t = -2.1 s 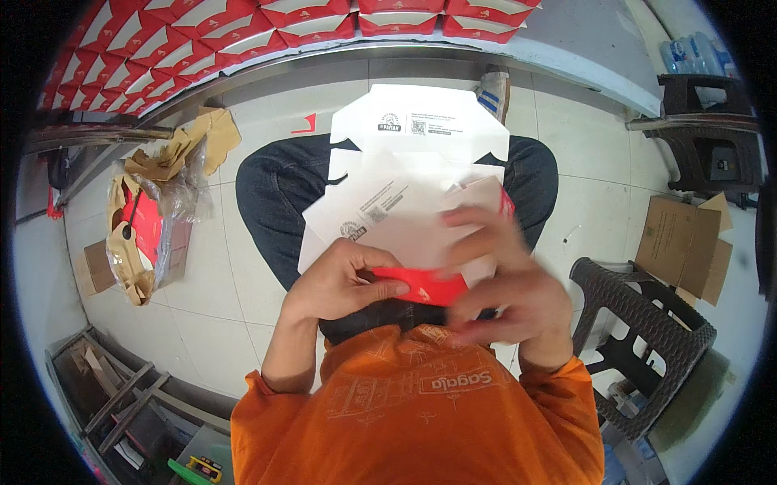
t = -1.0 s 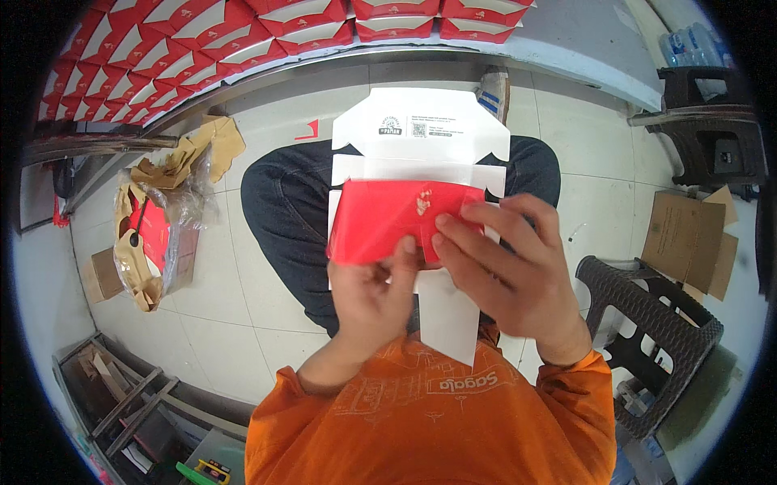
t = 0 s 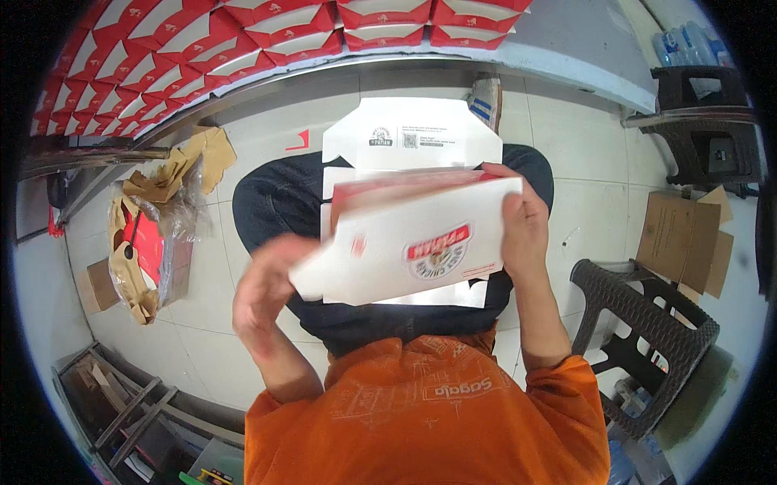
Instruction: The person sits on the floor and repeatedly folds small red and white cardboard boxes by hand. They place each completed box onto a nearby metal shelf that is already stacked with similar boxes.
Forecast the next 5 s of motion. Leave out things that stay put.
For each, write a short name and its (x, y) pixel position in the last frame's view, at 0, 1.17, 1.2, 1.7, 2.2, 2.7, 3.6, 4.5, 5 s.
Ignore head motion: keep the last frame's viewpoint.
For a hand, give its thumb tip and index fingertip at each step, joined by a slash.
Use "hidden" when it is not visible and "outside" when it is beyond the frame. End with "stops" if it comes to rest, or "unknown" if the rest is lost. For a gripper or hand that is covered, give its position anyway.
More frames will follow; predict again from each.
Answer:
red and white cardboard box: (410, 240) (374, 279) (370, 252) hidden hidden hidden hidden hidden hidden
red and white cardboard box: (410, 145) (410, 145) (410, 145) (410, 145) (406, 209) (422, 209) (446, 211) (410, 263) (415, 257)
left hand: (287, 324)/(325, 251) (315, 234)/(360, 188) (293, 213)/(340, 177) (489, 246)/(453, 190) (473, 250)/(451, 218) (451, 243)/(456, 247) (448, 240)/(451, 211) (398, 279)/(375, 285) (393, 279)/(374, 286)
right hand: (490, 200)/(485, 172) (395, 267)/(396, 216) (377, 290)/(375, 216) unknown

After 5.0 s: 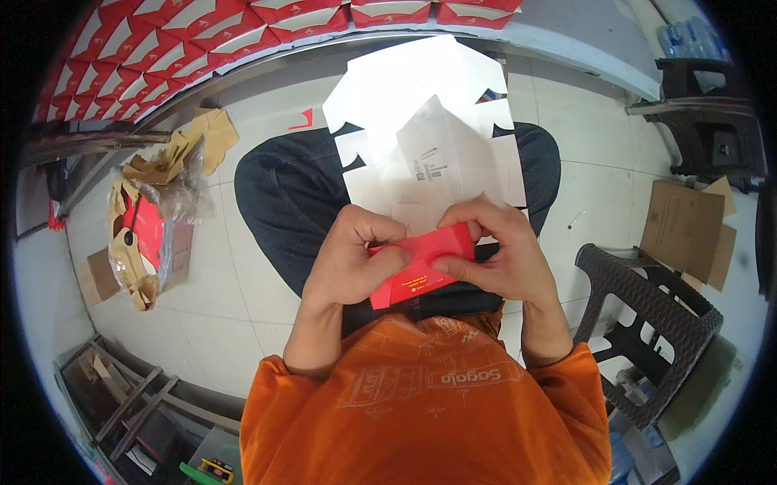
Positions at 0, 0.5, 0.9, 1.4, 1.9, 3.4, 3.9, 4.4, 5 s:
red and white cardboard box: (427, 218) (454, 199) (409, 219) (431, 221) (415, 204) (415, 243) (422, 261) outside hidden
left hand: (400, 249)/(381, 257) (367, 287)/(366, 262) (416, 276)/(417, 261) (433, 265)/(436, 245) (382, 177)/(391, 158) (408, 245)/(424, 163) (416, 275)/(435, 167) (496, 228)/(463, 135) (506, 188)/(482, 145)
right hand: (444, 239)/(451, 217) (510, 246)/(530, 166) (461, 304)/(461, 268) (441, 250)/(468, 210) (462, 267)/(456, 249) (455, 192)/(444, 151) (485, 202)/(429, 185) (611, 158)/(737, 145) unknown

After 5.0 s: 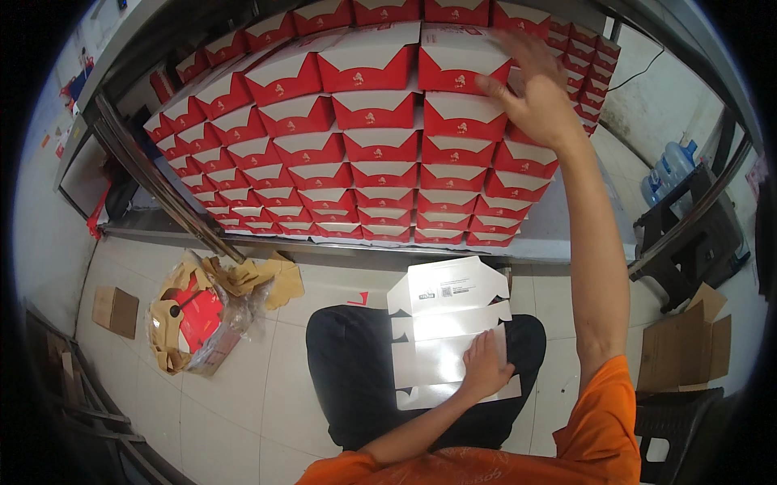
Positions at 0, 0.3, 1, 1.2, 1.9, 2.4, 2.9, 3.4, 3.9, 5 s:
red and white cardboard box: (452, 333) (452, 332) (474, 340) (494, 338) (512, 328) (514, 328) (459, 363) (458, 351) (450, 363) (470, 340)
left hand: (508, 364)/(491, 333) (496, 359)/(494, 356) (505, 383)/(508, 378) (502, 392)/(509, 383) (487, 351)/(491, 346) (481, 403)/(486, 383) (436, 385)/(428, 391) (445, 409)/(447, 394) (433, 417)/(436, 413) (466, 355)/(465, 341)
right hand: (482, 79)/(498, 32) (387, 16)/(411, 8) (553, 302)/(546, 303) (507, 383)/(516, 374) (501, 411)/(509, 398) (497, 381)/(514, 365) (455, 395)/(462, 372) (455, 401)/(467, 356) (454, 437)/(453, 423) (489, 363)/(490, 337)

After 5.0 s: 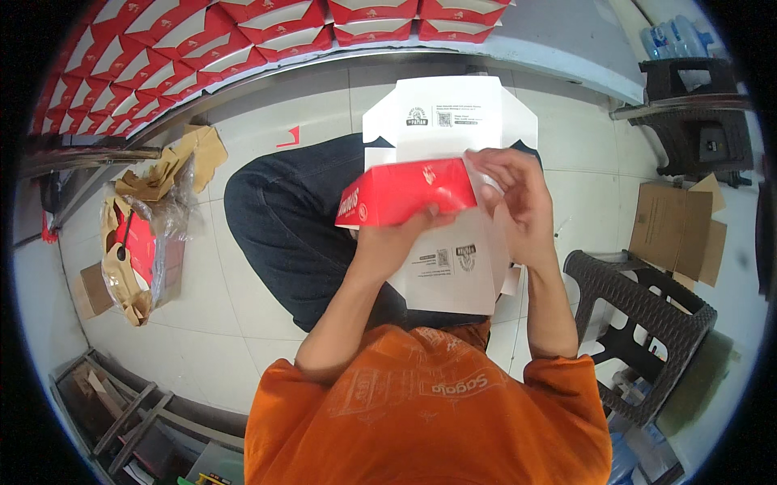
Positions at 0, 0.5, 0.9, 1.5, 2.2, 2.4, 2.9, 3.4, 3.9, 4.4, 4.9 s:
red and white cardboard box: (431, 224) (402, 217) (392, 205) (390, 210) (351, 238) (397, 264) (381, 215) hidden hidden hidden hidden
red and white cardboard box: (452, 127) (452, 127) (452, 127) (452, 127) (452, 127) (452, 127) (452, 127) (452, 127) (450, 194) (456, 190) (442, 156)
left hand: (433, 203)/(430, 180) (435, 220)/(435, 190) (414, 201)/(409, 176) (412, 194)/(406, 175) (362, 309)/(347, 178) (391, 296)/(391, 178) (315, 176)/(364, 146) (534, 211)/(497, 153) (483, 218)/(485, 220) (491, 236)/(493, 238) (491, 234)/(485, 202)
right hand: (469, 215)/(466, 178) (421, 270)/(401, 180) (417, 266)/(411, 225) (415, 273)/(403, 231) (423, 206)/(414, 190) (427, 285)/(409, 220) (385, 333)/(380, 226) unknown

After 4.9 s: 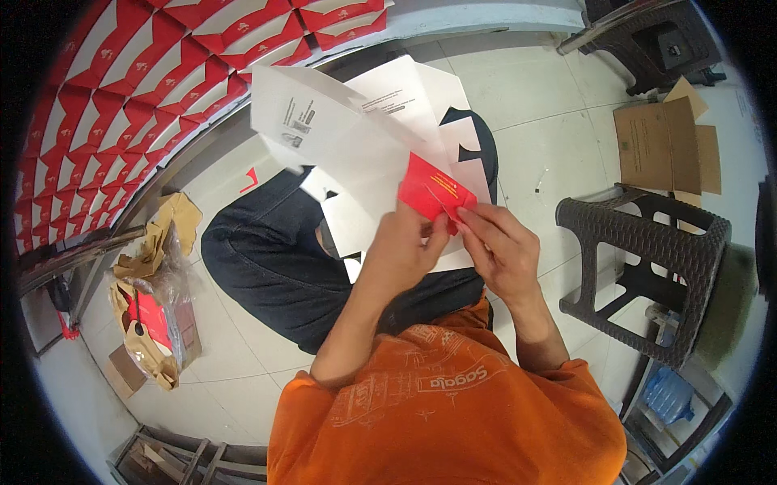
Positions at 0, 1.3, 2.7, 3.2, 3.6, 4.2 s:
red and white cardboard box: (370, 158) (365, 230) (346, 221) (368, 241) (360, 214) (347, 229)
left hand: (445, 218)/(431, 187) (378, 302)/(378, 282) (341, 259)/(339, 237) (353, 236)/(356, 213) (366, 194)/(359, 179) (375, 230)/(373, 207)
right hand: (465, 236)/(462, 217) (390, 295)/(387, 240) (376, 320)/(371, 294) (397, 263)/(383, 230) (428, 216)/(390, 197) (382, 258)/(334, 215)

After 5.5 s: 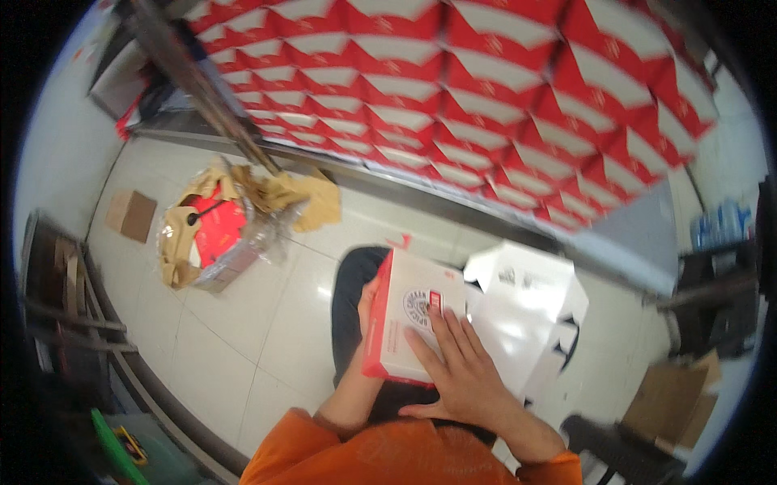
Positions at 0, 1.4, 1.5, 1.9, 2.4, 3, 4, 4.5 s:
red and white cardboard box: (520, 318) (514, 332) (512, 328) (524, 351) (519, 326) (517, 324) (533, 335) (521, 300)
stack of flat white box blanks: (520, 321) (514, 334) (510, 331) (518, 352) (511, 325) stops
left hand: (385, 282)/(416, 261) (478, 346)/(470, 316) (463, 334)/(446, 297) (462, 349)/(461, 326) (522, 385)/(525, 356) (516, 388)/(520, 376) (513, 333)/(524, 330) (520, 394)/(537, 368)
right hand: (405, 407)/(414, 332) (553, 344)/(581, 334) (544, 368)/(559, 360) (551, 385)/(561, 379) (535, 373)/(532, 366) (526, 374)/(529, 373) (534, 393)/(549, 383) (520, 372)/(530, 370)

